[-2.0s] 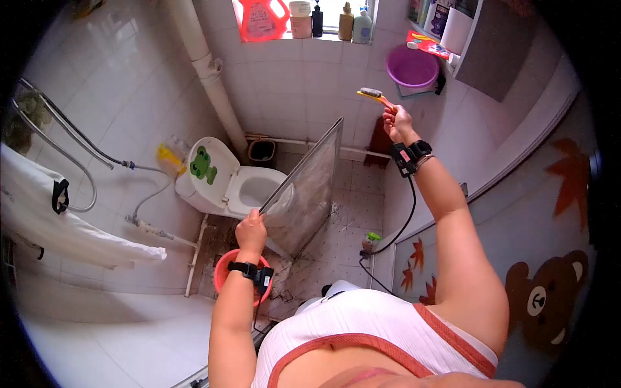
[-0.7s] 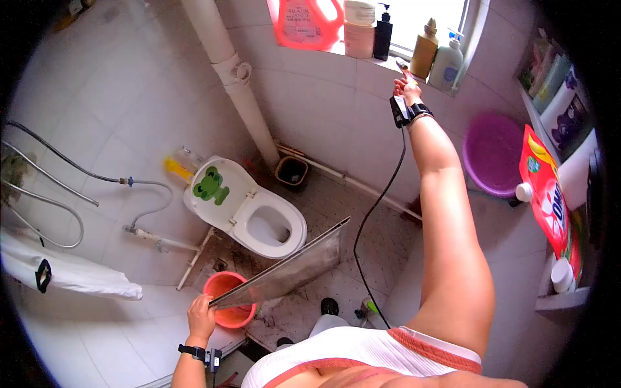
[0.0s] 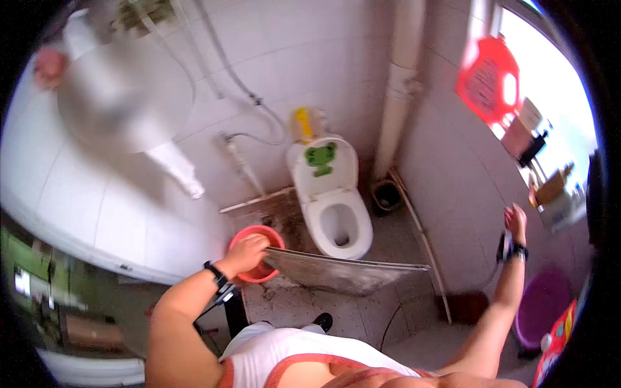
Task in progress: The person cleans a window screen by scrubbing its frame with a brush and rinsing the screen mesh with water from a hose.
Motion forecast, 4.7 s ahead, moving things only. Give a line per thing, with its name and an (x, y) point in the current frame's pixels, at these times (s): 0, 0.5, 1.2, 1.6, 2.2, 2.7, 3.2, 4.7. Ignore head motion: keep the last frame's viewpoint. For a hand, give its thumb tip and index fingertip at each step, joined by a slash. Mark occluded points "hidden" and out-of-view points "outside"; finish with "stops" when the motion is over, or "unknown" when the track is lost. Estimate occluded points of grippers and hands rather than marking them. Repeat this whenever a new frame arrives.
metal-framed window screen: (342, 274) (314, 276) (291, 275) (290, 274) (289, 277) (285, 276) (302, 281) (307, 285)
flexible metal shower hose: (190, 87) (190, 87) (175, 60) (165, 41) (219, 66) (290, 213) (284, 209) (252, 173)
left hand: (266, 254)/(266, 246) (268, 251)/(264, 246) (274, 242)/(277, 240) (273, 242)/(276, 240) (270, 240)/(274, 239) (265, 242)/(267, 240) (265, 245)/(264, 241) outside
right hand: (514, 203)/(511, 202) (335, 240)/(334, 233) (173, 40)/(182, 30) (165, 1)/outside (223, 17)/(236, 24) (493, 154)/(473, 151) (411, 335)/(410, 330) (355, 271)/(360, 270)

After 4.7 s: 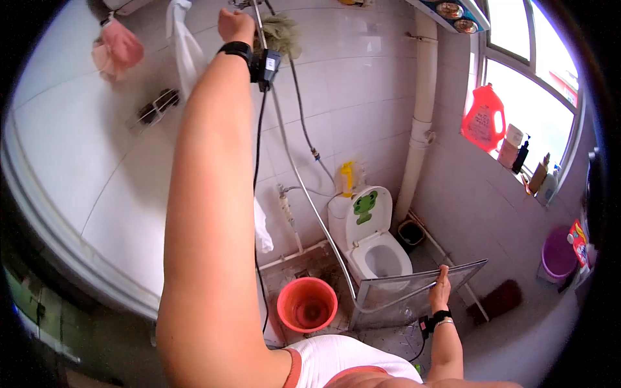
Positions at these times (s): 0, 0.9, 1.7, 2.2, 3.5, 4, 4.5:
metal-framed window screen: (403, 299) (417, 288) (440, 281) (425, 292) (429, 296) (427, 297) (424, 303)
flexible metal shower hose: (320, 218) (307, 193) (350, 237) (331, 239) (322, 225) (313, 224) (306, 226)
faucet knob: (236, 10) (250, 1) hidden hidden outside stops
left hand: (236, 12)/(230, 12) (276, 11)/(268, 8) (401, 278)/(407, 267) (402, 271)/(402, 267) (404, 276)/(402, 272) stops
right hand: (444, 268)/(439, 272) (437, 285)/(442, 269) (432, 287)/(447, 269) (413, 327)/(438, 321) (424, 308)/(425, 302) (411, 309)/(414, 306) (404, 317)/(407, 314)

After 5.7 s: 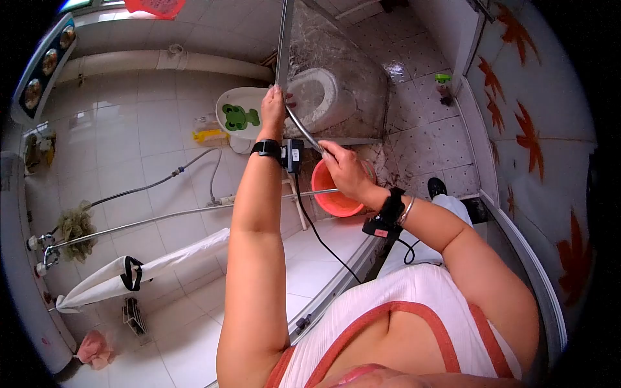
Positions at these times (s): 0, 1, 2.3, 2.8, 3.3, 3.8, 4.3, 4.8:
metal-framed window screen: (330, 78) (329, 72) (330, 104) (338, 103) (336, 101) (335, 96) (333, 93) (331, 90)
flexible metal shower hose: (204, 210) (209, 184) (209, 197) (279, 208) (280, 203) (290, 187) (290, 186) (294, 177)
left hand: (275, 84)/(286, 85) (278, 86)/(283, 81) (281, 111)/(281, 106) (282, 109)/(281, 107) (276, 111)/(276, 108) (273, 113)/(272, 111) stops
right hand: (325, 155)/(320, 143) (332, 72)/(330, 63) (351, 188)/(347, 181) (358, 187)/(356, 182) (371, 176)/(369, 168) (390, 163)/(390, 163) (394, 136)/(393, 135) (392, 124)/(390, 124)

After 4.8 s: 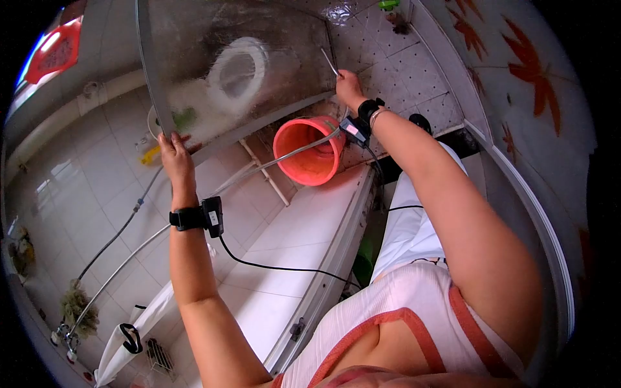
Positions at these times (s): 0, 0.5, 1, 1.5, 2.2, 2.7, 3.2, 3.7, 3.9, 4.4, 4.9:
flexible metal shower hose: (238, 178) (232, 186) (229, 178) (229, 182) (239, 198) (217, 196) (241, 223) (162, 261) (221, 200) (241, 197) (247, 201)
right hand: (338, 75)/(336, 75) (322, 85)/(320, 79) (282, 79)/(280, 72) (286, 133)/(283, 119) (328, 110)/(328, 103) (285, 166)/(278, 156) (288, 196)/(280, 182) (270, 198)/(262, 188) (274, 188)/(265, 182) (312, 138)/(307, 141) (344, 113)/(343, 117)

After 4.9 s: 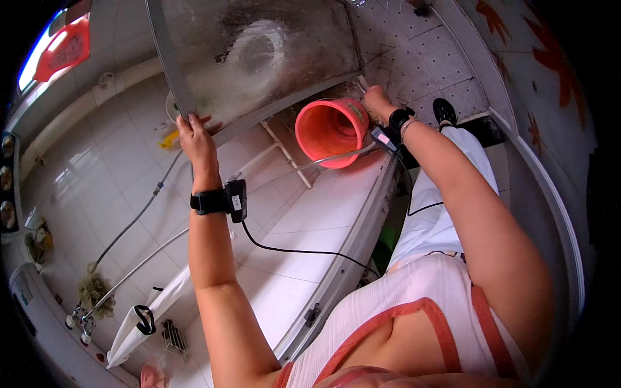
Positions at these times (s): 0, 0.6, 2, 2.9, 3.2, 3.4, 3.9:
metal-framed window screen: (257, 53) (254, 48) (251, 45) (247, 43) (248, 42) (253, 44) (250, 61)
flexible metal shower hose: (267, 182) (256, 154) (243, 167) (231, 176) (249, 176) (254, 179) (233, 152)
right hand: (366, 94)/(365, 98) (372, 72)/(369, 75) (278, 56)/(275, 48) (263, 94)/(256, 86) (286, 130)/(278, 118) (301, 86)/(297, 76) (294, 96)/(290, 87)

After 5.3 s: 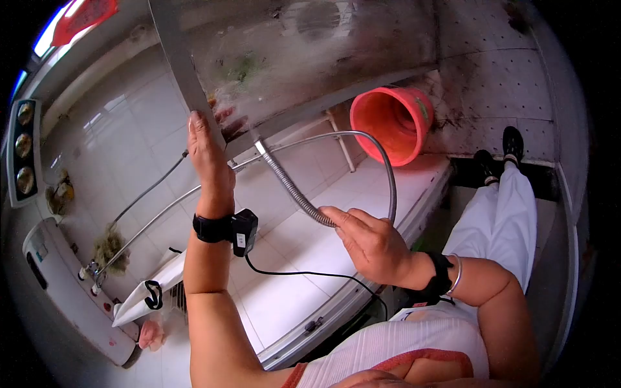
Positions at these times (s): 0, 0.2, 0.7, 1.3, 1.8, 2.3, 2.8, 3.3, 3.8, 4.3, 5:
metal-framed window screen: (296, 53) (296, 51) (292, 32) (296, 21) (295, 16) (295, 16) (294, 13) (292, 18) (302, 12) (304, 16) (295, 22)
flexible metal shower hose: (306, 140) (303, 136) (310, 178) (347, 101) (328, 122) (341, 94) (393, 70) outside (381, 84) (342, 132) (337, 138)
left hand: (196, 114)/(214, 103) (196, 114)/(214, 102) (199, 114)/(215, 103) (204, 111)/(218, 102) (204, 110)/(218, 102) (203, 109)/(217, 103) (204, 111)/(219, 104) (207, 107)/(223, 100) (208, 106)/(225, 100) (208, 108)/(223, 102) (201, 111)/(220, 103)
right hand: (346, 233)/(332, 207) (377, 201)/(369, 180) (384, 172)/(376, 157) (418, 86)/(415, 77) (401, 34)/(398, 27) (373, 0)/outside outside outside (413, 9)/(411, 2) (460, 55)/(455, 51) (454, 87)/(449, 82)

